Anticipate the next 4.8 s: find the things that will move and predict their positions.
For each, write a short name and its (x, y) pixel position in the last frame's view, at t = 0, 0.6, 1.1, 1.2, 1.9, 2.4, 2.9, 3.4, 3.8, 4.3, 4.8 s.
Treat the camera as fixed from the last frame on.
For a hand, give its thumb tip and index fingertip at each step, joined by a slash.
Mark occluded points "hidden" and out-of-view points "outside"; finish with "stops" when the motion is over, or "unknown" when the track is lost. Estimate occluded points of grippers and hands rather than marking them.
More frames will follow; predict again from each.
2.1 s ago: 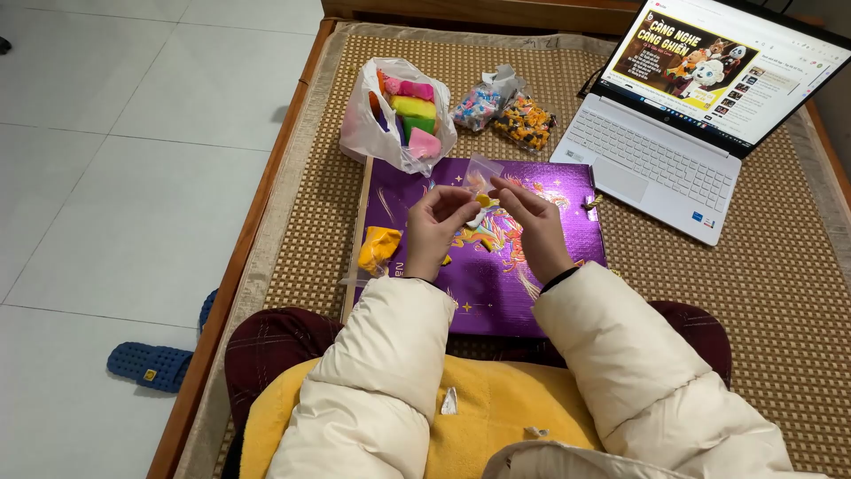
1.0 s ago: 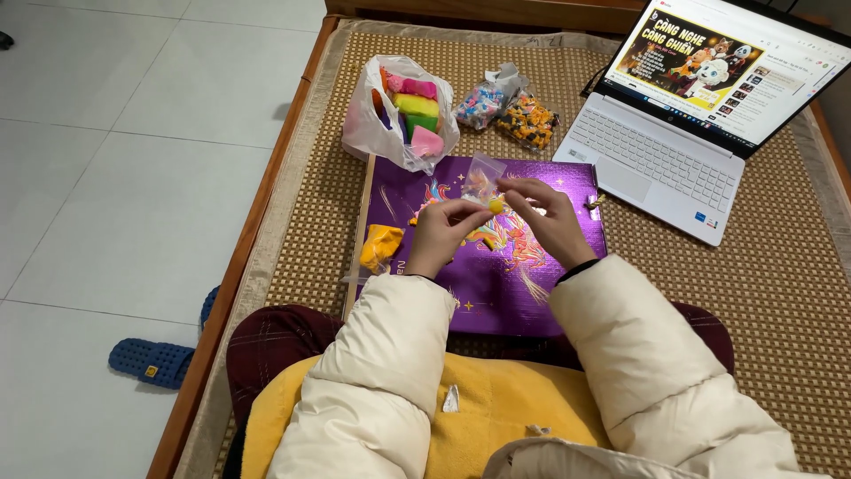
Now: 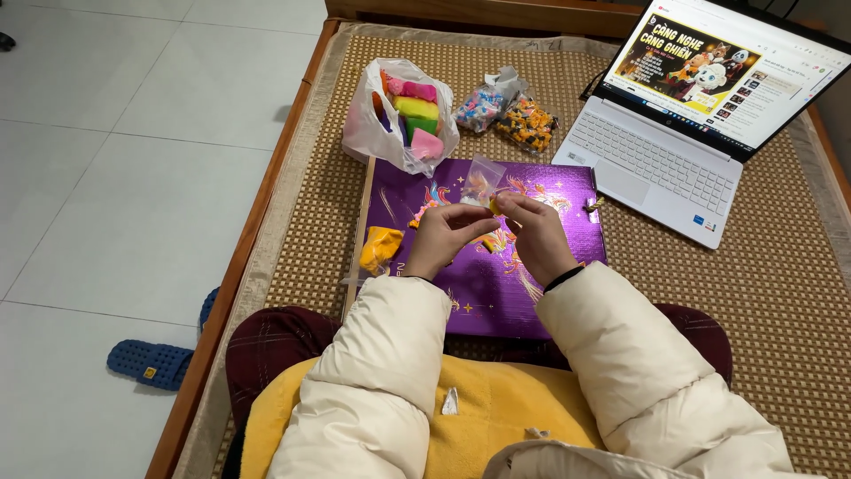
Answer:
small yellow clay petal: (495, 206) (488, 219) (491, 209) (491, 206) (488, 210) (487, 215) (500, 218) (497, 217) (505, 202) (504, 214) (503, 225)
yellow clay rosebud: (491, 243) (491, 243) (491, 243) (491, 243) (491, 243) (491, 243) (491, 243) (488, 242) (486, 224) (467, 212) (472, 198)
left hand: (499, 227)/(493, 214) (485, 232)/(487, 225) (495, 222)/(488, 213) (493, 219)/(486, 213) (486, 218)/(484, 214) (486, 219)/(484, 216) (458, 207)/(461, 218) (454, 210)/(455, 210) (481, 232)/(474, 233) (468, 214)/(463, 213) (465, 206)/(468, 198)
right hand: (495, 198)/(491, 202) (491, 226)/(489, 218) (495, 204)/(492, 207) (492, 206)/(491, 206) (489, 208)/(489, 209) (487, 213)/(486, 211) (506, 215)/(503, 216) (483, 250)/(500, 215) (489, 227)/(514, 197) (512, 210)/(528, 183) (500, 233)/(503, 221)

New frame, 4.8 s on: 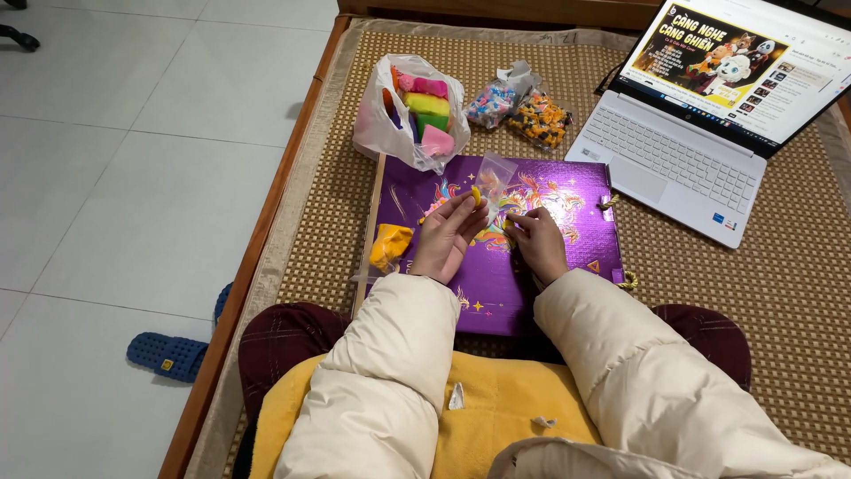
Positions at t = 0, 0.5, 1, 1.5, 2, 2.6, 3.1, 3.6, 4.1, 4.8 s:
small yellow clay petal: (509, 221) (508, 222) (495, 184) (489, 191) (490, 192) hidden hidden hidden hidden hidden
right hand: (507, 229)/(509, 216) (505, 225)/(514, 218) (497, 192)/(507, 167) (491, 194)/(490, 178) (494, 194)/(498, 164) (492, 195)/(499, 161) (488, 196)/(499, 157) (487, 199)/(503, 155) (480, 205)/(485, 166) (485, 199)/(493, 164)

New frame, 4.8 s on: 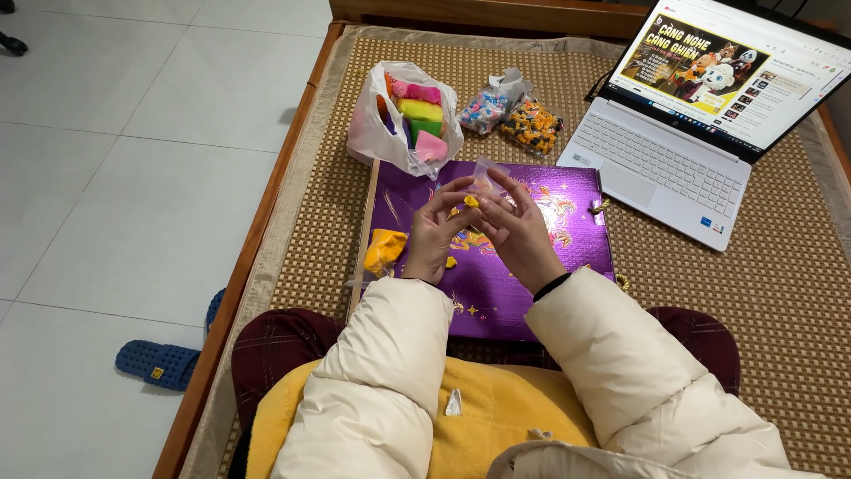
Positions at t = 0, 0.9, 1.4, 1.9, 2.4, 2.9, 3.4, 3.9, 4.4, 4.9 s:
yellow clay rosebud: (471, 201) (480, 213) (484, 256) stops
small yellow clay lump: (451, 262) (451, 262) (443, 259) (467, 251) (460, 260) (464, 259) (468, 257) (462, 262) hidden hidden
left hand: (483, 213)/(476, 196) (468, 209)/(464, 192) (447, 273)/(448, 259) (468, 262)/(464, 227) (468, 253)/(467, 228) (459, 266)/(454, 256) (472, 253)/(468, 237) (470, 258)/(465, 246) (463, 249)/(455, 245) (417, 205)/(454, 188)
right hand: (484, 204)/(491, 170) (484, 226)/(497, 177) (489, 265)/(486, 235) (473, 257)/(466, 248) (472, 256)/(470, 250) (494, 227)/(493, 234) (479, 258)/(475, 243) (488, 228)/(488, 230) (479, 245)/(475, 240) (449, 266)/(436, 250)

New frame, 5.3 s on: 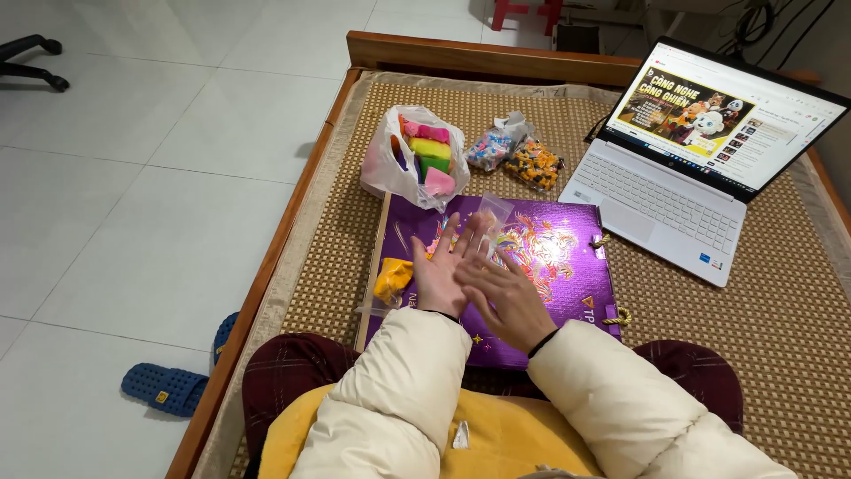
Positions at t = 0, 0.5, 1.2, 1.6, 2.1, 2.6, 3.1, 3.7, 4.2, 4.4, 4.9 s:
small yellow clay petal: hidden hidden hidden hidden hidden (475, 276) (473, 264) (481, 265) (489, 254) (501, 250) (506, 245)
left hand: (409, 238)/(455, 215) (459, 235)/(489, 213) (429, 326)/(429, 246) (454, 229)/(503, 213) (432, 227)/(479, 199) (426, 232)/(486, 202) (435, 227)/(484, 204) (429, 232)/(484, 204) (442, 220)/(491, 201) (461, 222)/(487, 217) (507, 255)/(501, 235)
right hand: (466, 290)/(454, 277) (457, 276)/(462, 220) (445, 290)/(439, 220) (513, 236)/(489, 185) (482, 294)/(462, 272) (487, 292)/(463, 273) (506, 267)/(471, 258) (497, 274)/(475, 266) (486, 262)/(484, 251) (499, 256)/(500, 245) (508, 249)/(506, 247)

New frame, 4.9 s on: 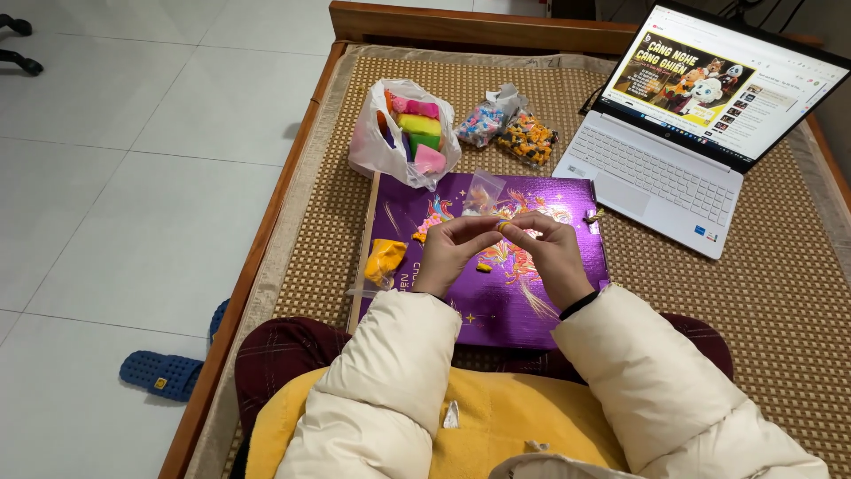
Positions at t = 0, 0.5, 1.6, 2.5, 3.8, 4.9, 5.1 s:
left hand: (502, 238)/(496, 217) (500, 234)/(495, 223) (505, 247)/(496, 228) (497, 244)/(496, 237) (499, 244)/(498, 236) (498, 229)/(491, 214) (489, 220)/(489, 215)

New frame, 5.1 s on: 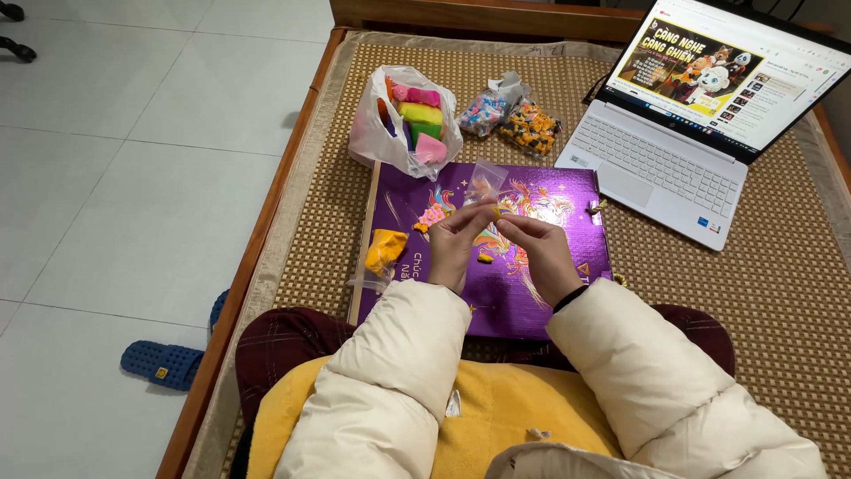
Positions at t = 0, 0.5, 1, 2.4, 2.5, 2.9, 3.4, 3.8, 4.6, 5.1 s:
small yellow clay petal: (496, 213) (491, 213) (497, 211) (497, 221) (494, 218) (493, 216) (497, 217) (511, 224) (501, 241) (495, 238)
left hand: (492, 211)/(492, 206) (489, 207)/(487, 209) (496, 213)/(494, 212) (497, 214)/(498, 212) (493, 210)/(496, 212) (498, 219)/(491, 216) (502, 223)/(496, 220) (477, 219)/(467, 212) (479, 262)/(480, 254) (492, 255)/(487, 243)
right hand: (497, 226)/(498, 217) (497, 224)/(497, 215) (494, 223)/(497, 219) (494, 233)/(497, 227) (497, 230)/(501, 225) (502, 221)/(503, 213) (504, 222)/(504, 215) (515, 223)/(517, 225) (507, 238)/(506, 242) (500, 241)/(500, 232)

